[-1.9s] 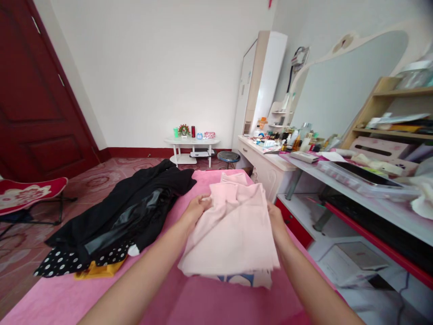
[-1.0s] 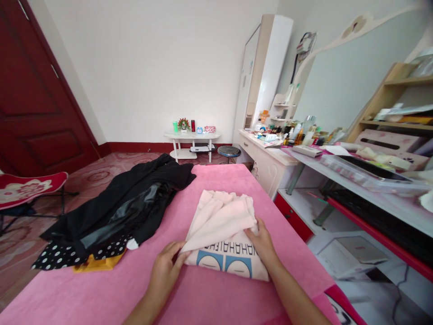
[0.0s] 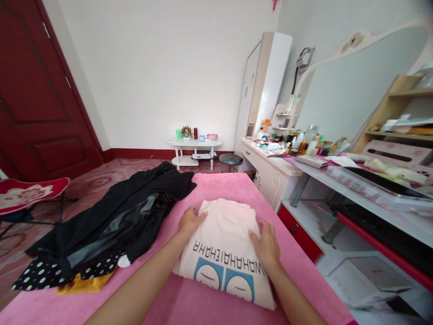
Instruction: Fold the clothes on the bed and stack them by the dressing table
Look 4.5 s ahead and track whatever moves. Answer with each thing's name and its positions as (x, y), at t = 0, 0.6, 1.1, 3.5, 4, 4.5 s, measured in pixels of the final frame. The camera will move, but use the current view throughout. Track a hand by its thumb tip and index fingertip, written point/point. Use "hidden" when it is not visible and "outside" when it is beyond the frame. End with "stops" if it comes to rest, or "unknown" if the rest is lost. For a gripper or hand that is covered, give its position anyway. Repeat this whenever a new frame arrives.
pale pink printed T-shirt: (227, 248) (238, 167) (222, 232) (225, 227) (235, 213) (227, 173)
left hand: (206, 213)/(198, 209) (200, 173)/(201, 165) (184, 228)/(200, 225) (191, 227)/(188, 215) (191, 221)/(189, 211) (191, 221)/(189, 210)
right hand: (252, 229)/(259, 220) (258, 183)/(261, 171) (261, 226)/(252, 213) (223, 226)/(225, 222) (237, 206)/(235, 207) (239, 178)/(236, 172)

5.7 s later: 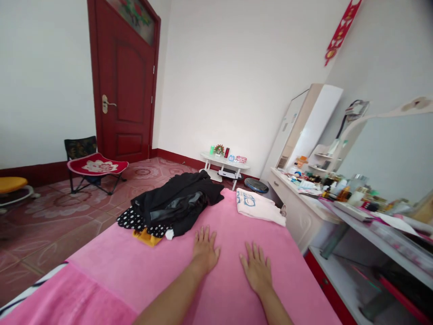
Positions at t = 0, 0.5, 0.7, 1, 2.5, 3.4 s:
black long-sleeved top: (179, 197) (179, 197) (179, 197) (179, 197) (212, 243) (229, 252)
left hand: (220, 246)/(216, 232) (213, 276)/(208, 255) (213, 275)/(208, 254) (207, 294)/(209, 268) (221, 272)/(221, 254) (193, 275)/(207, 254)
right hand: (242, 255)/(248, 243) (245, 279)/(250, 264) (247, 278)/(251, 263) (248, 277)/(252, 264) (266, 280)/(267, 266) (291, 291)/(289, 285)

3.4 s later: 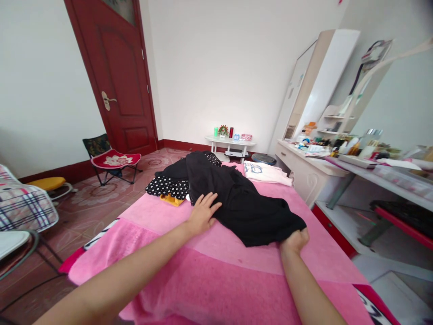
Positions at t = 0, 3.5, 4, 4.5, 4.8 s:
black long-sleeved top: (240, 203) hidden (247, 194) (249, 197) (250, 197)

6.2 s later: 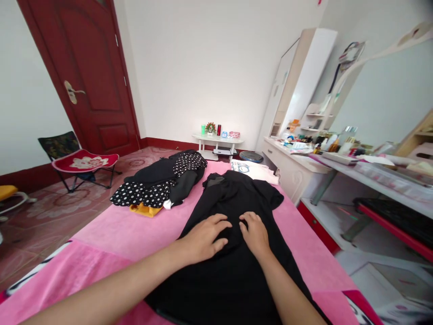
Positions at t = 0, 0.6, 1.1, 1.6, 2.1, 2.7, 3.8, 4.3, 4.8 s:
black long-sleeved top: (233, 246) (226, 241) (229, 247) (239, 250) (237, 254) (240, 254) (233, 263) (239, 241) (240, 229)
left hand: (227, 243)/(235, 227) (211, 189)/(210, 177) (210, 199)/(205, 193) (207, 208)/(209, 206) (196, 199)/(201, 203) (188, 250)/(206, 255) (167, 236)/(176, 246) (225, 202)/(225, 195) unknown
right hand: (244, 223)/(240, 219) (254, 218)/(250, 217) (259, 219)/(259, 211) (290, 231)/(289, 223) (291, 233)/(291, 224) (332, 320)/(307, 292) outside/(332, 324) (283, 212)/(281, 209) (263, 192)/(267, 187)

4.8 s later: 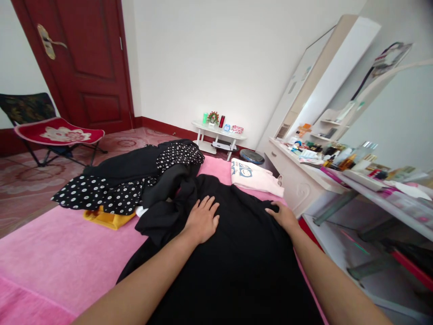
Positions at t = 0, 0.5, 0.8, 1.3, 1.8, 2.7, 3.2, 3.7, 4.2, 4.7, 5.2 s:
black long-sleeved top: (233, 253) (235, 262) (232, 257) (219, 252) (223, 254) (226, 249) (225, 278) (226, 271) (224, 267) (224, 268) (222, 251)
right hand: (267, 208)/(273, 202) (296, 233)/(290, 228) (257, 206)/(257, 198) (256, 208)/(262, 205) (254, 210)/(259, 207) (263, 200)/(265, 194) (281, 246)/(281, 234) outside outside outside outside

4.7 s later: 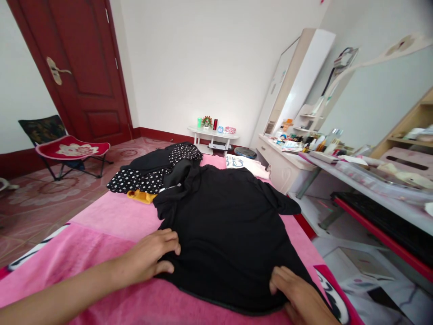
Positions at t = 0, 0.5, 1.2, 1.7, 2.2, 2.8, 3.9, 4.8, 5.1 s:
black long-sleeved top: (227, 233) (224, 225) (224, 225) (224, 225) (224, 225) (224, 225) (224, 225) (221, 236) (216, 236)
left hand: (175, 270)/(179, 259) (199, 245)/(199, 245) (213, 193)/(210, 185) (213, 192)/(209, 183) (213, 192)/(209, 183) (213, 192)/(209, 184) (177, 207)/(174, 198) (228, 148)/(230, 147) (184, 212)/(187, 196)
right hand: (296, 315)/(274, 299) (263, 282)/(255, 273) (229, 195)/(229, 188) (223, 177)/(225, 173) (209, 175)/(210, 171) (234, 184)/(239, 180) (230, 202)/(231, 196) (261, 199)/(259, 196) (258, 199)/(260, 194)

